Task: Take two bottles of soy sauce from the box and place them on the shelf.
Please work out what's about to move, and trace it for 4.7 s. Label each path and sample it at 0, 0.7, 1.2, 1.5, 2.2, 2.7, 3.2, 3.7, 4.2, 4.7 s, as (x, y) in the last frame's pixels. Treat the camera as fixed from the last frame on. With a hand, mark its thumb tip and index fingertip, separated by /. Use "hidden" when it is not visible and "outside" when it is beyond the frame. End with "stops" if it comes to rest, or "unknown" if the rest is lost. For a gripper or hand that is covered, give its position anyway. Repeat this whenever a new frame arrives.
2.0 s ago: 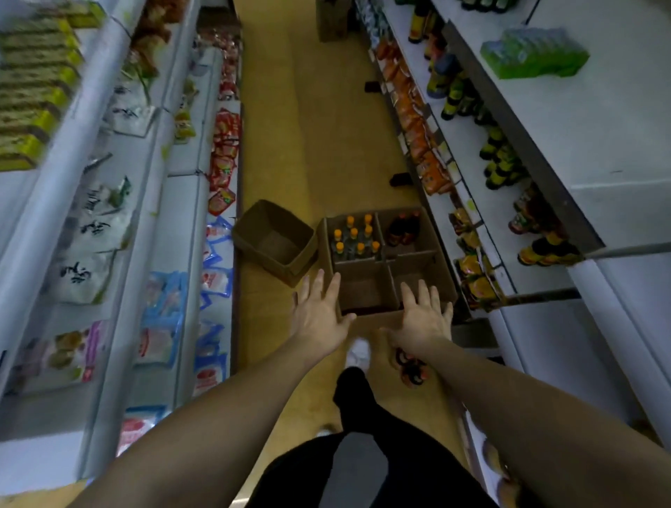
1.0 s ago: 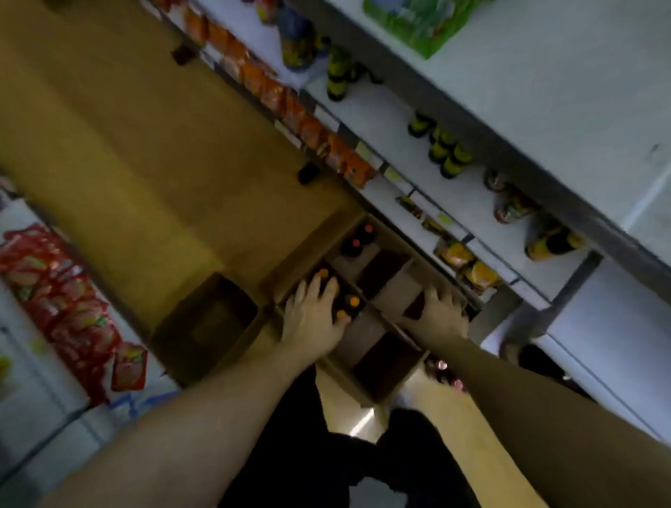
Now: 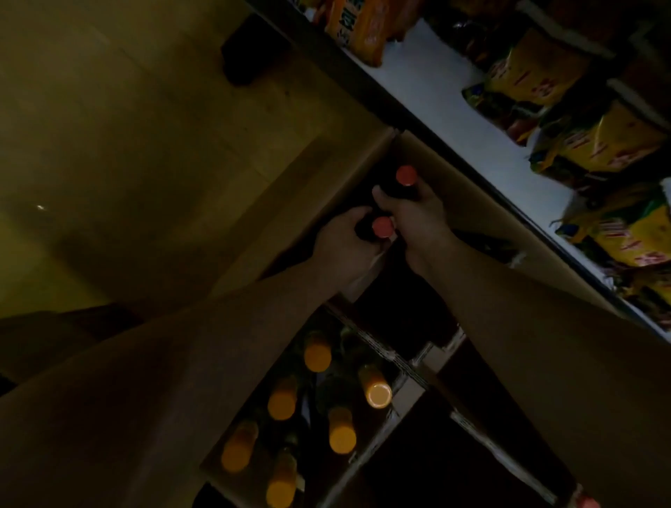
dark soy sauce bottle with red label: (372, 230) (400, 266) hidden hidden hidden hidden hidden hidden hidden hidden
dark soy sauce bottle with red label: (398, 189) (514, 281) hidden hidden hidden hidden hidden hidden hidden hidden
left hand: (387, 237)/(377, 212) (474, 105)/(457, 185) unknown
right hand: (371, 189)/(384, 174) (589, 99)/(632, 192) unknown

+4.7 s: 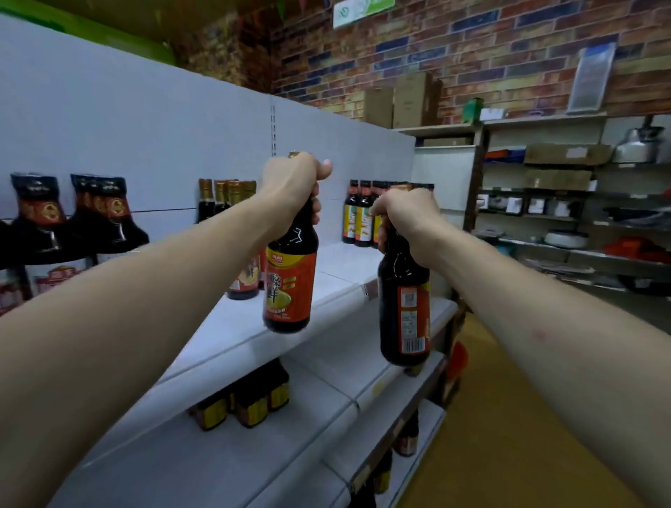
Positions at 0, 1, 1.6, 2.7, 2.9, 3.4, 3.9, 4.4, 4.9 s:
dark soy sauce bottle with red label: (290, 257) (252, 256) (252, 256) (261, 255) (260, 253) (259, 253) (257, 252) (257, 252) hidden
dark soy sauce bottle with red label: (405, 288) (307, 244) (305, 245) (301, 244) (299, 244) (298, 244) (301, 242) (301, 242) hidden
left hand: (327, 171)/(315, 182) (267, 183)/(264, 205) (258, 193)/(254, 201) (270, 201)/(266, 203) (268, 200)/(267, 204) (268, 201)/(266, 206) (279, 188)/(237, 171) (163, 224)/(77, 190) unknown
right hand: (377, 213)/(377, 219) (277, 196)/(283, 204) (284, 193)/(286, 196) (275, 191)/(279, 196) (274, 192)/(278, 197) (276, 192)/(280, 198) (296, 177)/(297, 169) (194, 219)/(188, 171) unknown

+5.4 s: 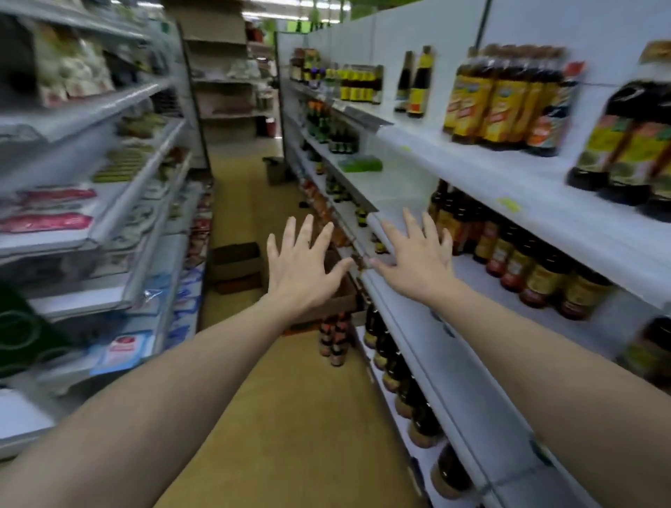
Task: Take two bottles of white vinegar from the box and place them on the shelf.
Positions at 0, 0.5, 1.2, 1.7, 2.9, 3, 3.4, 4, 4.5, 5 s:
clear white vinegar bottle with orange cap: hidden hidden (292, 273) (292, 273) (279, 280) (279, 280) (279, 280) (280, 269) (285, 228) (294, 141)
clear white vinegar bottle with orange cap: hidden hidden hidden hidden (293, 278) (293, 279) (293, 278) (294, 258) (297, 222) (307, 138)
left hand: (350, 254)/(329, 221) (291, 230)/(273, 217) (257, 226)/(248, 223) (265, 223)/(257, 226) (279, 283)/(282, 276) (277, 283)/(282, 275) (279, 282)/(281, 278) (284, 269)/(283, 269) (292, 220)/(288, 223) (305, 116)/(299, 126)
right hand: (369, 253)/(383, 215) (306, 244)/(313, 219) (270, 239)/(281, 226) (281, 231)/(291, 228) (288, 277)/(295, 276) (289, 278)/(294, 277) (288, 277)/(294, 277) (296, 257)/(300, 255) (301, 213)/(303, 215) (307, 113)/(307, 123)

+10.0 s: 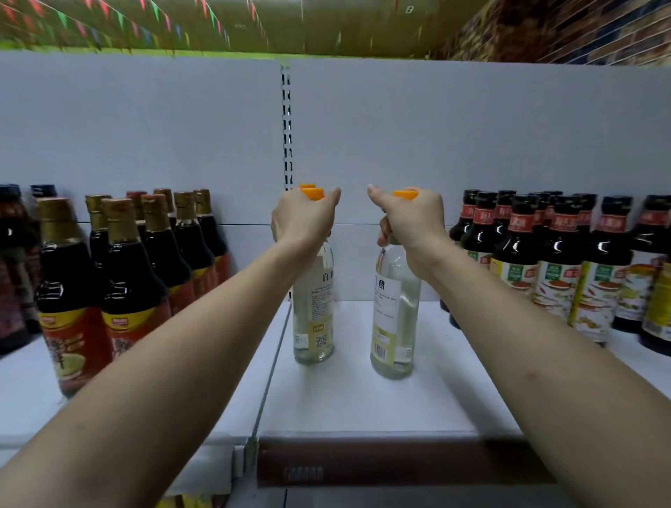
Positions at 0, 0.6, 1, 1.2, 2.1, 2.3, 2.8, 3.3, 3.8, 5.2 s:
clear white vinegar bottle with orange cap: (312, 291) (310, 279) (308, 276) (308, 274) (310, 274) (309, 273) (346, 274) (386, 273) (387, 260) (380, 257)
clear white vinegar bottle with orange cap: (396, 299) (377, 275) (357, 262) (350, 258) (341, 256) (341, 256) stops
left hand: (337, 184)/(328, 209) (324, 211)/(304, 199) (322, 218)/(316, 202) (323, 220)/(318, 214) (321, 218)/(314, 209) (320, 223)/(317, 218) (370, 228)/(348, 224) (399, 258)/(358, 227) (315, 288)/(298, 272) (314, 290)/(288, 273)
right hand: (370, 186)/(390, 209) (369, 209)/(389, 197) (353, 212)/(374, 192) (344, 209)/(365, 192) (332, 207)/(360, 189) (330, 206)/(362, 185) (378, 227)/(381, 222) (366, 295)/(392, 272) (370, 309)/(396, 290) (372, 303)/(393, 294)

